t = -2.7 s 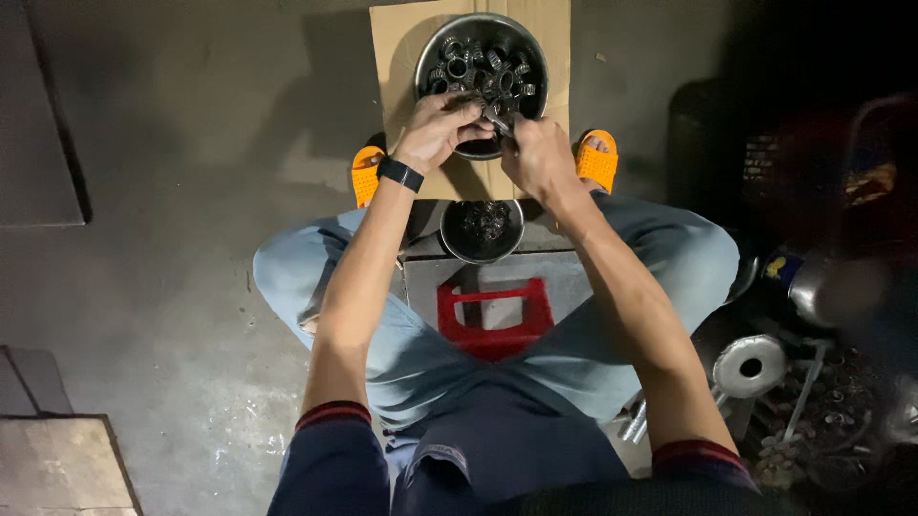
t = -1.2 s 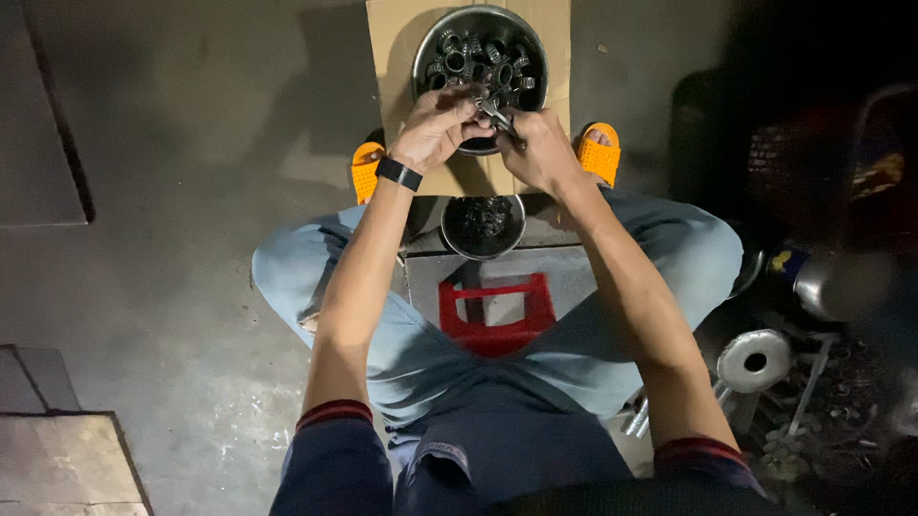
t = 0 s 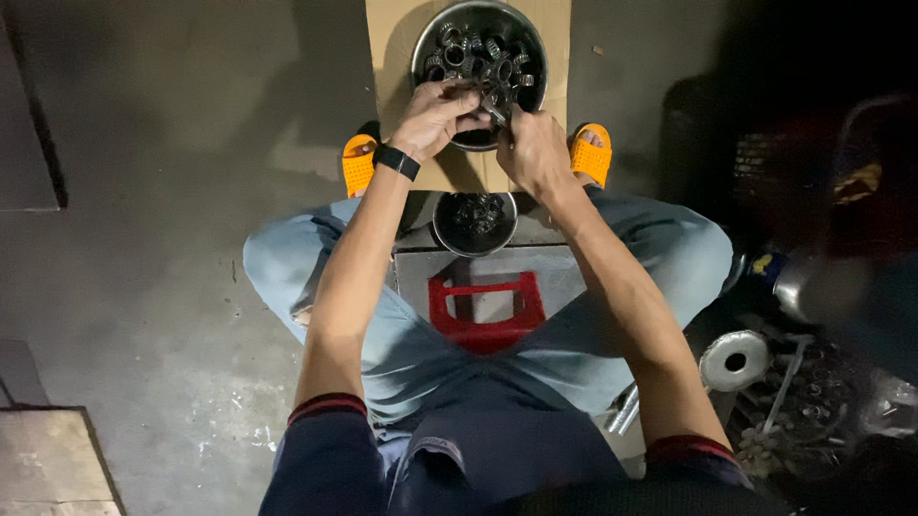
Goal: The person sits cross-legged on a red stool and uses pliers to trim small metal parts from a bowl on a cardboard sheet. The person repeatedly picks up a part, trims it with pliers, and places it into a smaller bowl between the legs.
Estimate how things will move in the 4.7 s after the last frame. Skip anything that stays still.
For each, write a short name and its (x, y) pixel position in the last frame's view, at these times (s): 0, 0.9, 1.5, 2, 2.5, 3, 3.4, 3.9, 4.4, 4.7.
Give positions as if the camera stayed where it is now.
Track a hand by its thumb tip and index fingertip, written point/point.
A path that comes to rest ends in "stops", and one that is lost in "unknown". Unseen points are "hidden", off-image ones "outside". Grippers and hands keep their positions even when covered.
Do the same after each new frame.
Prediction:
metal pliers: (501, 119) (620, 93) (591, 106) (608, 136) (588, 144) (573, 140) (539, 95) (511, 118) stops
small threaded metal part: (476, 93) (453, 67) (493, 224) hidden hidden hidden hidden hidden hidden hidden
small threaded metal part: hidden hidden hidden hidden hidden (469, 76) (472, 94) (480, 96) stops
left hand: (479, 101)/(485, 94) (461, 70)/(469, 62) (485, 237)/(492, 224) (508, 185)/(509, 177) (463, 70)/(475, 51) (480, 74)/(484, 73) (481, 106)/(476, 75) (487, 113)/(487, 82) (479, 103)/(489, 98) (475, 102)/(486, 94)
right hand: (509, 132)/(509, 131) (600, 107)/(607, 128) (585, 123)/(590, 144) (592, 146)/(621, 167) (584, 165)/(590, 163) (572, 155)/(585, 164) (537, 111)/(556, 128) (512, 131)/(514, 139) (508, 133)/(515, 141) (504, 136)/(511, 141)

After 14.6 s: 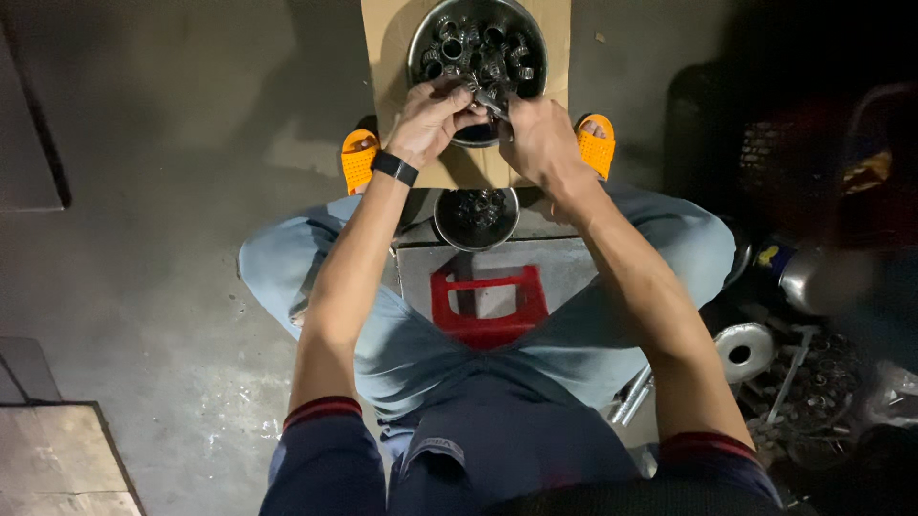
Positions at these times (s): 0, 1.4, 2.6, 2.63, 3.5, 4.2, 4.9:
metal pliers: (498, 112) (503, 115) (608, 78) (605, 76) (550, 92) (595, 90) (542, 73)
small threaded metal part: (470, 89) (472, 88) (441, 56) (442, 54) hidden hidden hidden
left hand: (469, 93)/(474, 87) (470, 96)/(476, 88) (449, 57)/(450, 55) (451, 53)/(452, 54) (489, 231)/(491, 228) (509, 82)/(521, 70) (472, 95)/(461, 59)
right hand: (508, 125)/(507, 118) (509, 124)/(505, 130) (595, 94)/(609, 120) (591, 92)/(608, 121) (544, 106)/(565, 114) (577, 104)/(607, 120) (538, 80)/(546, 94)

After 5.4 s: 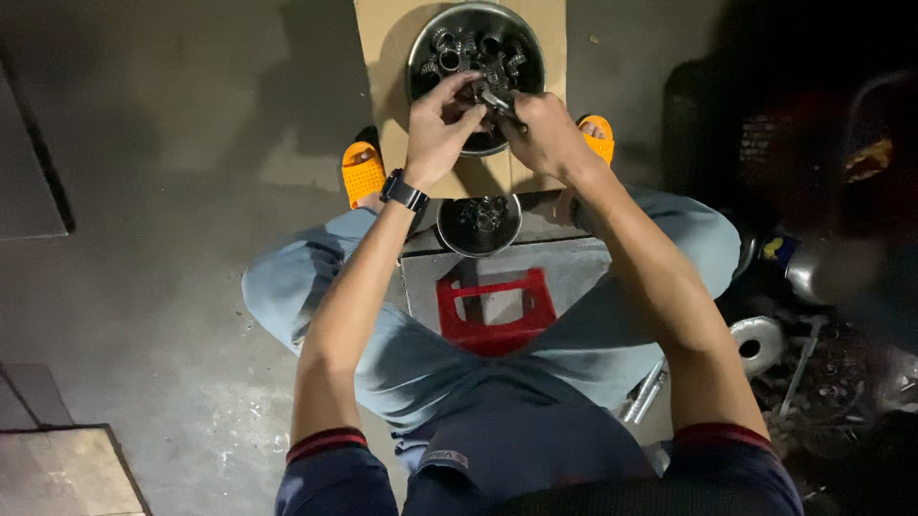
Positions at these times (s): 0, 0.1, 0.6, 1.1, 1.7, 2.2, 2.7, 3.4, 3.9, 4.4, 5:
left hand: (483, 109)/(479, 75) (483, 109)/(481, 74) (471, 109)/(484, 99) (474, 109)/(485, 102) (468, 108)/(477, 98) stops
right hand: (507, 119)/(508, 121) (508, 122)/(511, 124) (504, 131)/(515, 141) (518, 139)/(521, 144) (502, 135)/(503, 138) (507, 134)/(506, 136) (514, 135)/(513, 131) (516, 132)/(511, 137) (514, 133)/(511, 129) (512, 131)/(511, 141) (504, 132)/(510, 142)

